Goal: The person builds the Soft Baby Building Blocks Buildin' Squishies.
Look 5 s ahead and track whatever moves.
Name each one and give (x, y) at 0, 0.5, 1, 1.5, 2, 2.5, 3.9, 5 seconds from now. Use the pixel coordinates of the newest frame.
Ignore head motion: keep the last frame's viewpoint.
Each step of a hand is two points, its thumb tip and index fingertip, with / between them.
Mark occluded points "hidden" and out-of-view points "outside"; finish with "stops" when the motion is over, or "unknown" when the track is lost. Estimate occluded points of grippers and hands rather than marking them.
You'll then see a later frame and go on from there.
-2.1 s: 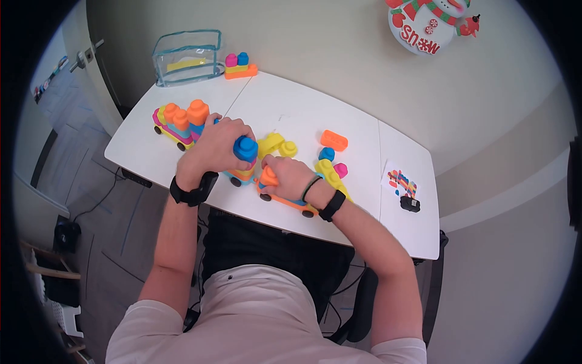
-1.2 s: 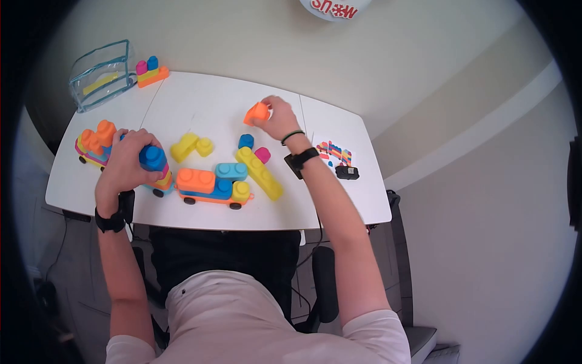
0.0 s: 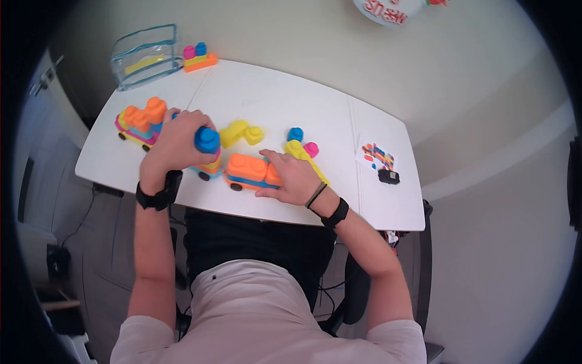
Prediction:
yellow two-stud block: (234, 133) (234, 133) (234, 133) (231, 138) (250, 137) (250, 147) (259, 162) (256, 167)
left hand: (210, 154)/(210, 133) (208, 154)/(207, 132) (206, 158)/(207, 134) (207, 157)/(207, 132) (208, 155)/(208, 131) (220, 143)/(220, 100) (244, 167)/(260, 149) (237, 168)/(251, 155)
right hand: (261, 185)/(265, 155) (306, 182)/(314, 158) (280, 148)/(277, 131) (239, 148)/(231, 128) (266, 146)/(260, 127) (272, 155)/(257, 126) (258, 178)/(265, 147) (306, 132)/(305, 125)

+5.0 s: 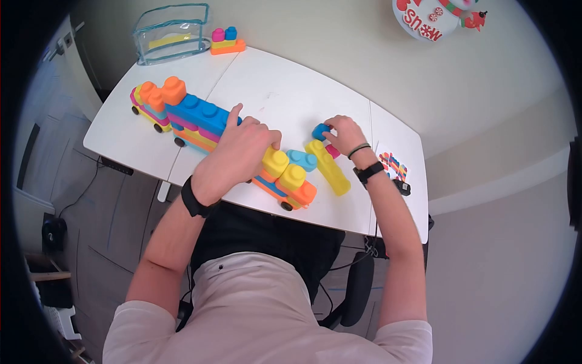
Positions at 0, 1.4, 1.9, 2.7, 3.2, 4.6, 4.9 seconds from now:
orange two-stud block: (301, 192) (301, 192) (301, 192) (301, 192) (301, 192) (301, 192) (304, 180)
small yellow block: (293, 177) (293, 177) (293, 177) (293, 177) (293, 177) (293, 177) (299, 164)
small blue block: (321, 132) (308, 192) (308, 192) (308, 192) (308, 192) (308, 192) (316, 168)
long yellow block: (328, 167) (303, 149) (285, 157) (284, 163) (284, 163) (284, 163) (290, 152)
light blue block: (302, 160) hidden hidden hidden (295, 155) (297, 153) (304, 138)
small pink block: (333, 150) (333, 150) (333, 150) (333, 150) hidden (325, 174) (334, 147)
left hand: (252, 160)/(269, 149) (264, 150)/(283, 106) (259, 145)/(272, 125) (254, 149)/(265, 130) (255, 149)/(264, 125) stops
right hand: (326, 132)/(326, 125) (314, 173)/(318, 136) (294, 188)/(300, 144) (313, 173)/(304, 151) (302, 169)/(299, 133) (310, 186)/(332, 154) (319, 163)/(331, 130)

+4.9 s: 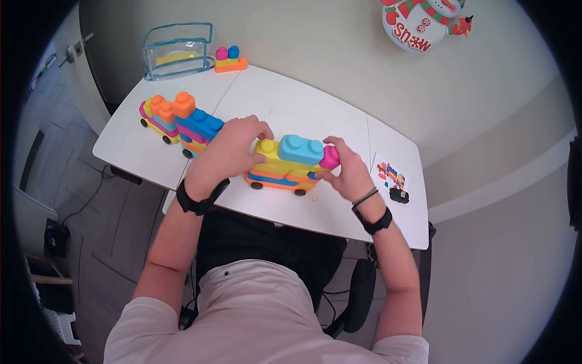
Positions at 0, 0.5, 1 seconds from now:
toy block train: (214, 141) (258, 124) (317, 111)
orange two-stud block: (267, 174) (307, 136) (351, 137)
orange two-stud block: (301, 179) (338, 147) (363, 167)
yellow two-stud block: (269, 167) (309, 129) (357, 131)
small yellow block: (297, 173) (336, 139) (367, 154)
small blue block: (313, 176) (350, 145) (372, 168)
long yellow block: (289, 163) (329, 129) (368, 143)
light blue block: (301, 149) (345, 119) (380, 134)
small pink block: (329, 157) (364, 125) (389, 153)
left hand: (259, 158)/(266, 136) (238, 125)/(244, 89) (236, 133)/(231, 105)
right hand: (316, 172)/(326, 141) (353, 141)/(364, 118) (373, 162)/(394, 153)

